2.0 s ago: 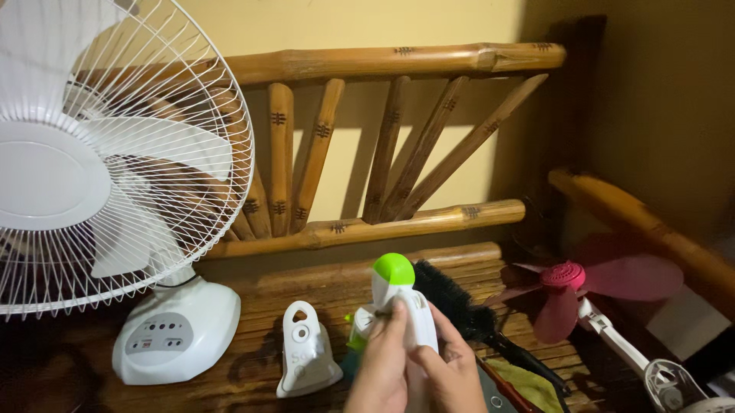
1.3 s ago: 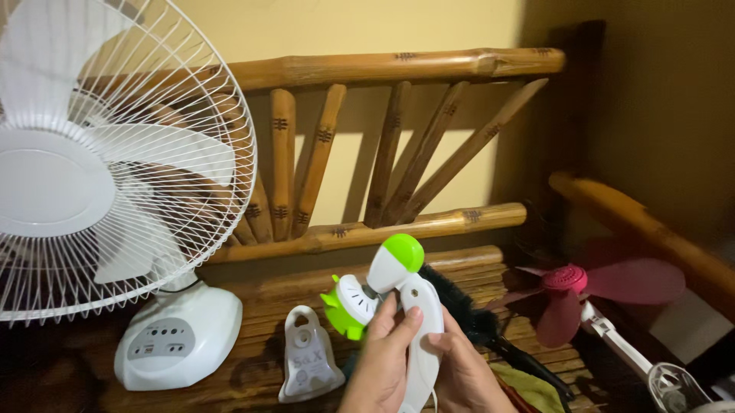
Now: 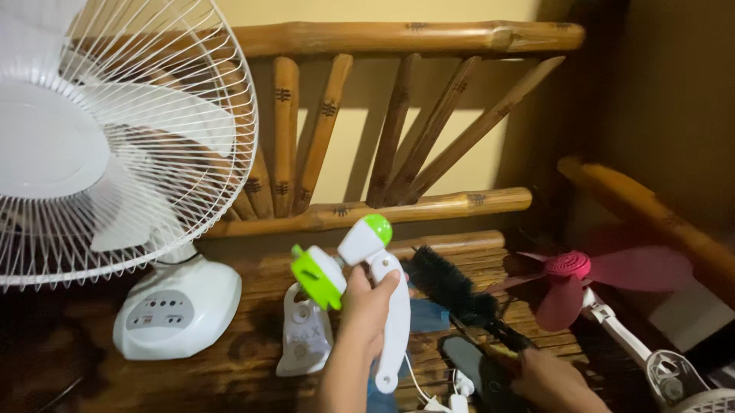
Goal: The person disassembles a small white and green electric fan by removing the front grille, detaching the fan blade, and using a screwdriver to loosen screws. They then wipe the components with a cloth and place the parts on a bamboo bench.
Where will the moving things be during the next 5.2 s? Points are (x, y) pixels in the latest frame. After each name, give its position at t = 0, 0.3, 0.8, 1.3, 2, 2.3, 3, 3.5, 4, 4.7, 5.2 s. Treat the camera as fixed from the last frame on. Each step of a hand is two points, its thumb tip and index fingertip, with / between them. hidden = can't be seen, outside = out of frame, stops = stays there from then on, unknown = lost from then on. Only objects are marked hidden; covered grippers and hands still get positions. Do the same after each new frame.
small white and green fan: (373, 273) (360, 281) (351, 280) (352, 279) (349, 279) (352, 280) (350, 285) (352, 280) (346, 277) (353, 282) (358, 283)
orange-handled screwdriver: (505, 360) (509, 297) (484, 303) (474, 302) (472, 301) (470, 301) (464, 316) (468, 314) (476, 299) (481, 287) (483, 291)
left hand: (398, 273)/(390, 262) (389, 284)/(361, 260) (375, 294)/(352, 277) (376, 294)/(351, 276) (373, 293)/(346, 273) (374, 297)/(347, 276) (370, 301)/(353, 290) (368, 299)/(351, 286) (366, 293)/(342, 276) (372, 298)/(344, 275) (375, 302)/(352, 283)
right hand: (520, 386)/(528, 372) (543, 332)/(536, 297) (531, 330)/(525, 298) (528, 332)/(516, 296) (524, 328)/(518, 297) (525, 330)/(513, 299) (535, 362)/(521, 320) (541, 360)/(520, 307) (539, 327)/(543, 285) (553, 293)/(570, 264) (552, 299)/(576, 267)

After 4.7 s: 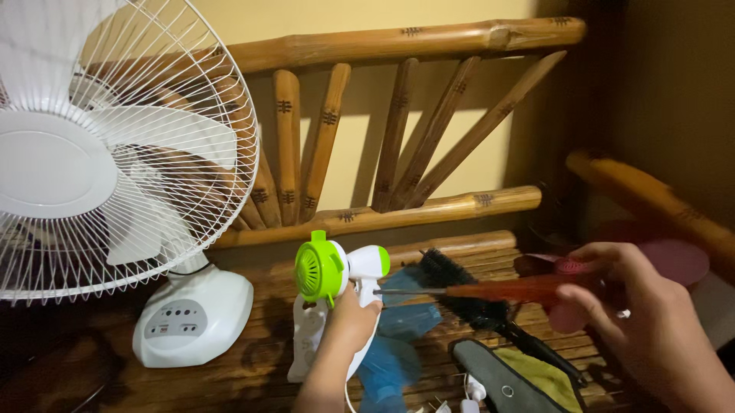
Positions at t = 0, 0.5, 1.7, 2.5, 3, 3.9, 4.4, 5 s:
small white and green fan: (361, 286) (365, 287) (357, 283) (353, 284) (367, 301) (356, 289) (359, 291) (354, 286)
orange-handled screwdriver: (488, 290) (489, 294) (480, 303) (469, 313) (475, 311) (459, 324) (466, 325) (464, 328)
left hand: (380, 302)/(352, 279) (383, 306)/(360, 287) (376, 300)/(349, 274) (368, 301)/(343, 278) (384, 346)/(363, 299) (352, 327)/(344, 289) (370, 332)/(350, 281) (364, 323)/(344, 278)
right hand: (561, 296)/(579, 266) (560, 302)/(585, 269) (560, 315)/(575, 277) (542, 347)/(527, 301) (559, 340)/(545, 306) (524, 377)/(511, 335) (532, 372)/(534, 321) (517, 370)/(518, 332)

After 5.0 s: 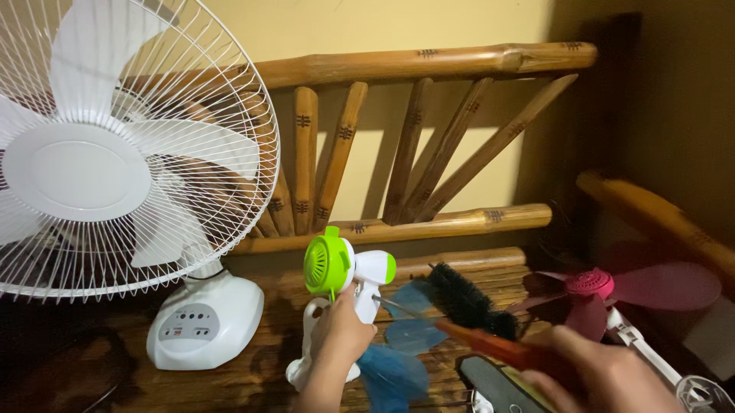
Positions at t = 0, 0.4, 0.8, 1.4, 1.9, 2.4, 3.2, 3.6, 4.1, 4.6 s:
small white and green fan: (364, 293) (368, 295) (367, 291) (368, 286) (355, 280) (347, 258) (368, 270) (366, 266) (374, 272) (373, 276)
orange-handled screwdriver: (473, 338) (470, 336) (472, 338) (470, 326) (459, 307) (445, 305) (473, 311) (479, 305) (467, 308) (476, 309)
left hand: (373, 330)/(354, 284) (371, 333)/(355, 290) (369, 328)/(357, 284) (364, 321)/(357, 291) (339, 300)/(342, 285) (328, 281)/(331, 257) (347, 291)/(353, 264) (346, 296)/(353, 265) (350, 291)/(359, 265) (351, 293)/(359, 268)
right hand: (527, 382)/(528, 344) (535, 379)/(531, 351) (527, 366)/(527, 345) (527, 370)/(514, 336) (521, 343)/(508, 308) (528, 365)/(499, 302) (547, 358)/(540, 321) (548, 355)/(549, 307) (535, 355)/(518, 311) (551, 363)/(531, 294)

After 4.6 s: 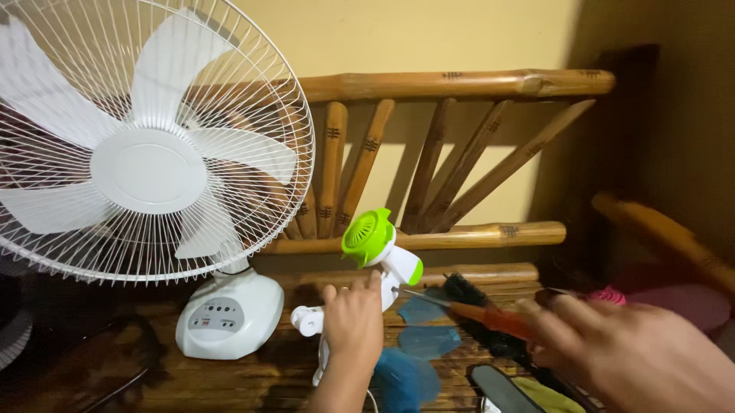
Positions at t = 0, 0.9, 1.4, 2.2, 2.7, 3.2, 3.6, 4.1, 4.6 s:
orange-handled screwdriver: (485, 315) (495, 305) (503, 308) (511, 302) (489, 311) (509, 304) (497, 308) stops
right hand: (556, 369)/(538, 303) (577, 382)/(549, 330) (553, 340)/(547, 294) (560, 305)/(545, 272) (577, 375)/(537, 321) (569, 327)/(556, 287) (579, 382)/(547, 327) (594, 353)/(562, 314) (547, 328)/(550, 317)

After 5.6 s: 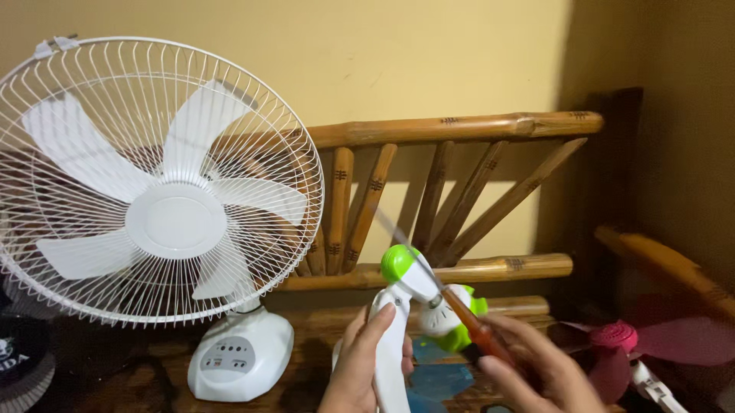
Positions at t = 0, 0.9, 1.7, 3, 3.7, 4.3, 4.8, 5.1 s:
small white and green fan: (400, 303) (435, 318) (414, 317) (456, 320) (446, 319) (384, 306) (449, 314) (447, 303)
orange-handled screwdriver: (457, 305) (452, 233) (459, 239) (526, 280) (503, 249) (519, 325) (488, 211) (509, 212)
left hand: (388, 308)/(400, 310) (433, 325)/(433, 331) (409, 318)/(413, 334) (474, 381)/(449, 306) (460, 386)/(436, 331) (407, 347)/(374, 303) (456, 372)/(433, 306) (451, 358)/(417, 275)
right hand: (491, 366)/(483, 321) (445, 316)/(473, 303) (460, 312)/(474, 282) (564, 328)/(576, 335) (498, 289)/(503, 300) (577, 370)/(565, 311) (488, 301)/(494, 274) (471, 285)/(490, 276)

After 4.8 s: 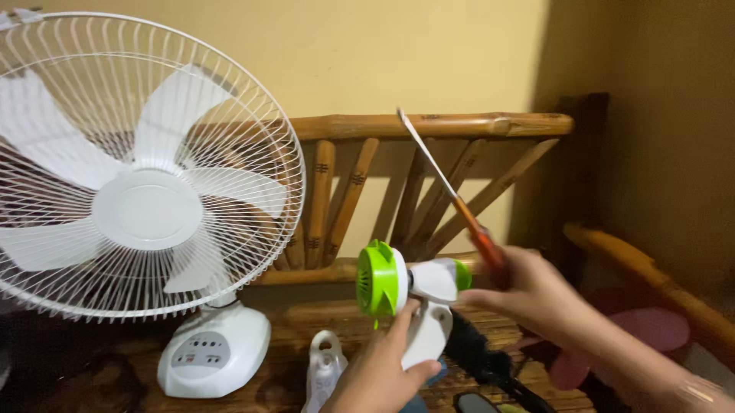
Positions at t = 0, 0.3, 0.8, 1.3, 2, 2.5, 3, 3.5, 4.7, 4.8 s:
small white and green fan: (425, 312) (423, 302) (385, 294) (379, 290) (376, 282) (374, 275) stops
orange-handled screwdriver: (463, 210) (483, 211) (501, 281) (500, 304) (483, 302) (497, 294) (507, 317) (509, 290) stops
left hand: (433, 370)/(409, 305) (428, 356)/(393, 274) (400, 343)/(378, 278) (394, 341)/(369, 283) (387, 333)/(367, 274) (385, 324)/(366, 262) (382, 321)/(363, 251) (392, 329)/(368, 260) (385, 321)/(359, 253) (384, 323)/(360, 255)
right hand: (463, 298)/(468, 272) (446, 283)/(465, 274) (551, 319)/(560, 303) (557, 327)/(543, 281) (531, 341)/(508, 288) (558, 329)/(546, 287) (574, 364)/(560, 321) (598, 352)/(555, 279) (587, 359)/(535, 294) (573, 364)/(535, 301)

